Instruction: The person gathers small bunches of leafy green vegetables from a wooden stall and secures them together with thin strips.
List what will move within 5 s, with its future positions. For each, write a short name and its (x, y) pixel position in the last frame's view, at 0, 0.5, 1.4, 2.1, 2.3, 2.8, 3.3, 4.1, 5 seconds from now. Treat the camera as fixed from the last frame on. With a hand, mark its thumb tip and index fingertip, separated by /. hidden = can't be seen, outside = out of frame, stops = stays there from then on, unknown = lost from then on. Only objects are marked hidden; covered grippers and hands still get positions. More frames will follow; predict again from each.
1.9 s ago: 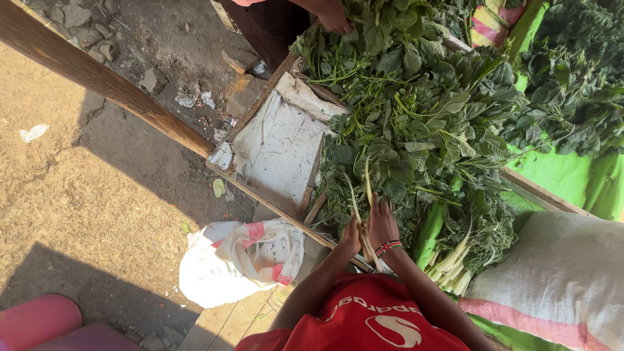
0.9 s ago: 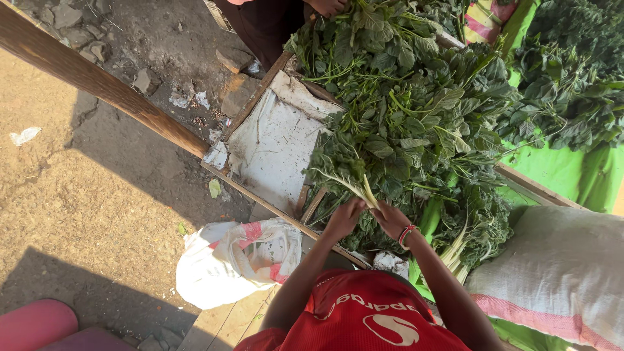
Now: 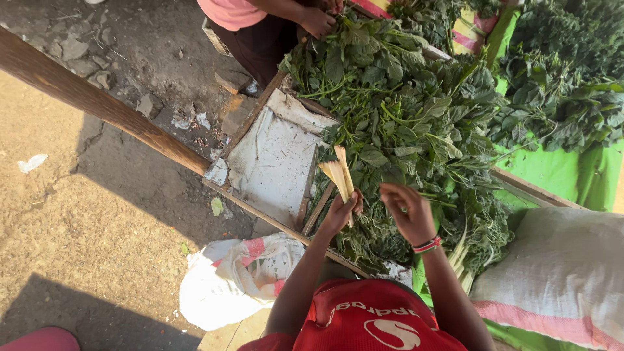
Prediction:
bunch of chard with pale stalks: (348, 200) (351, 202) (342, 202) (358, 197) (354, 196) (341, 195) (340, 201) (358, 197) (280, 225)
left hand: (355, 191)/(361, 196) (353, 202)/(362, 199) (346, 190)/(358, 187) (366, 196)/(359, 167) (364, 191)/(365, 172) (354, 184)/(356, 178) (349, 185)/(357, 192) (360, 197)/(369, 193) (276, 221)/(284, 221)
right hand: (384, 196)/(381, 182) (358, 204)/(358, 195) (355, 207)/(359, 196) (368, 203)/(369, 197) (361, 205)/(361, 198) (348, 215)/(352, 204) (346, 219)/(350, 198) (358, 212)/(359, 200) (341, 216)/(340, 216)

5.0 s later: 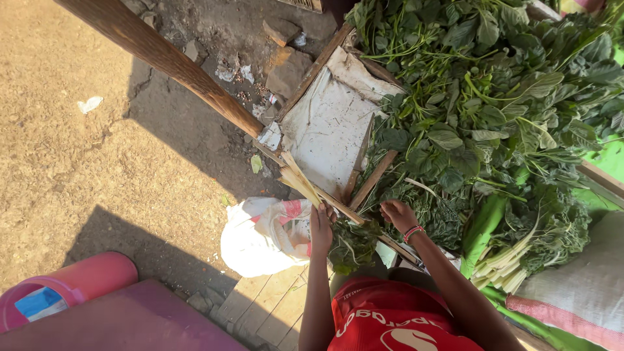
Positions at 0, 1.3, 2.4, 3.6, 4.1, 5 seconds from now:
bunch of chard with pale stalks: (324, 211) (311, 198) (301, 229) (267, 248) (296, 254) (315, 245)
thin tying strip: hidden (334, 187) (314, 217) (297, 231) (297, 222) (316, 222)
left hand: (321, 206)/(328, 207) (318, 195)/(317, 200) (305, 220)/(314, 226) (252, 232)/(260, 236) (293, 242)/(297, 241) (315, 233)/(314, 224)
right hand: (384, 206)/(383, 206) (366, 165)/(354, 168) (318, 211)/(319, 213) (326, 221)/(325, 230) (309, 217)/(302, 216) (324, 213)/(322, 208)

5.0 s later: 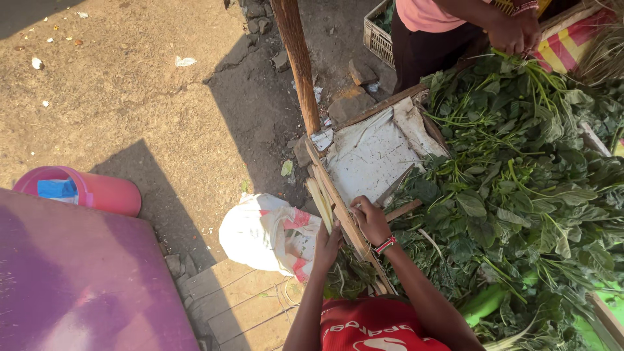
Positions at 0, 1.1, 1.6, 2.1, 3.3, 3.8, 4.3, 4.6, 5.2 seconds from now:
bunch of chard with pale stalks: (331, 234) (363, 234) (366, 246) (367, 248) (364, 239) stops
thin tying strip: (342, 214) (367, 233) (365, 242) (368, 240) (365, 232) stops
left hand: (337, 223)/(339, 216) (360, 218)/(367, 227) (360, 232)/(354, 222) (372, 230)/(369, 230) (367, 226)/(365, 232) (358, 225)/(351, 220) (361, 226)/(357, 210) (366, 229)/(370, 220) (363, 237)/(364, 234)
right hand: (353, 210)/(353, 206) (366, 234)/(366, 235) (362, 236)/(367, 244) (364, 246)/(368, 249) (372, 225)/(368, 221) (358, 229)/(356, 227) (360, 232)/(359, 227) (358, 239)/(355, 228) (366, 228)/(365, 228)

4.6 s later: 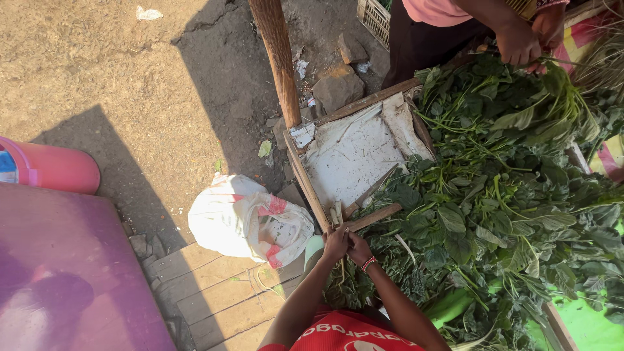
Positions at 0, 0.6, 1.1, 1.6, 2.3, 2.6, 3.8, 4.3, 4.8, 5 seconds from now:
bunch of chard with pale stalks: (344, 246) (346, 245) (346, 244) (344, 243) (346, 243) (350, 242) (356, 241) (359, 237) (345, 234) (348, 238)
thin tying strip: (345, 235) (347, 234) (345, 236) (344, 237) (347, 236) (348, 236) (358, 238) (360, 234) (345, 228) (348, 232)
left hand: (348, 230)/(353, 220) (344, 238)/(345, 235) (343, 238)/(341, 236) (343, 235)/(340, 233) (335, 233)/(335, 232) (331, 232)/(328, 233) (343, 224)/(346, 227) (348, 215)/(350, 220) (338, 224)/(343, 227) (342, 231)/(346, 234)
right hand: (339, 241)/(337, 229) (348, 230)/(347, 229) (347, 235)/(345, 230) (345, 241)/(345, 235) (361, 230)/(357, 235) (362, 232)/(356, 229) (381, 222)/(380, 237) (384, 217)/(384, 232) (352, 228)/(350, 230) (354, 235)/(355, 232)

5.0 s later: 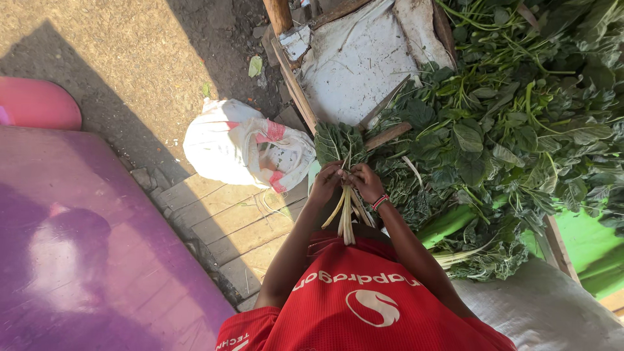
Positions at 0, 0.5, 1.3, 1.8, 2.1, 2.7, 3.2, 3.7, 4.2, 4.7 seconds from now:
left hand: (339, 172)/(343, 176) (345, 173)/(346, 166) (343, 176)/(346, 172) (343, 188)/(352, 173) (348, 177)/(339, 174) (337, 174)/(332, 179) (340, 170)/(341, 177) (334, 160)/(330, 175) (341, 162)/(340, 165) (350, 172)/(345, 169)

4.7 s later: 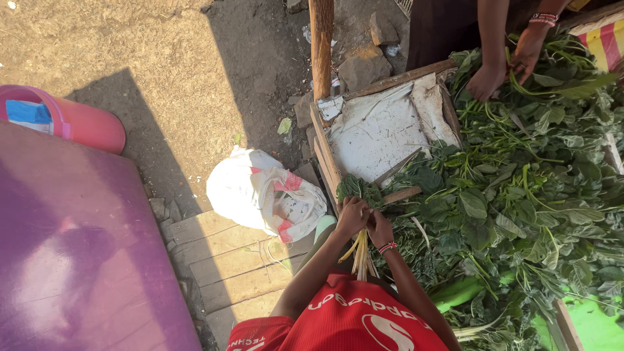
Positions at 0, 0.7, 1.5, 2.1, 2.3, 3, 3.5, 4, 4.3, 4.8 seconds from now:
bunch of chard with pale stalks: (363, 222) (362, 219) (364, 219) (367, 219) (366, 218) (374, 218) (371, 210) (361, 192) (361, 193) (365, 201)
thin tying strip: (363, 213) (365, 216) (364, 221) (368, 221) (369, 220) (376, 221) (369, 219) (359, 204) (360, 206) (358, 214)
left hand: (370, 211)/(366, 208) (364, 219)/(364, 216) (359, 215)/(360, 214) (352, 212)/(346, 214) (351, 212)/(346, 215) (370, 215)/(368, 208) (363, 214)/(363, 214) (348, 204)/(350, 202) (350, 208)/(352, 206) (349, 215)/(349, 214)
right hand: (363, 219)/(367, 213) (369, 213)/(375, 206) (363, 223)/(364, 218) (384, 222)/(382, 225) (385, 224)/(383, 226) (391, 219)/(389, 219) (399, 192)/(399, 192) (366, 169)/(376, 180) (371, 167)/(376, 178) (398, 197)/(404, 195)

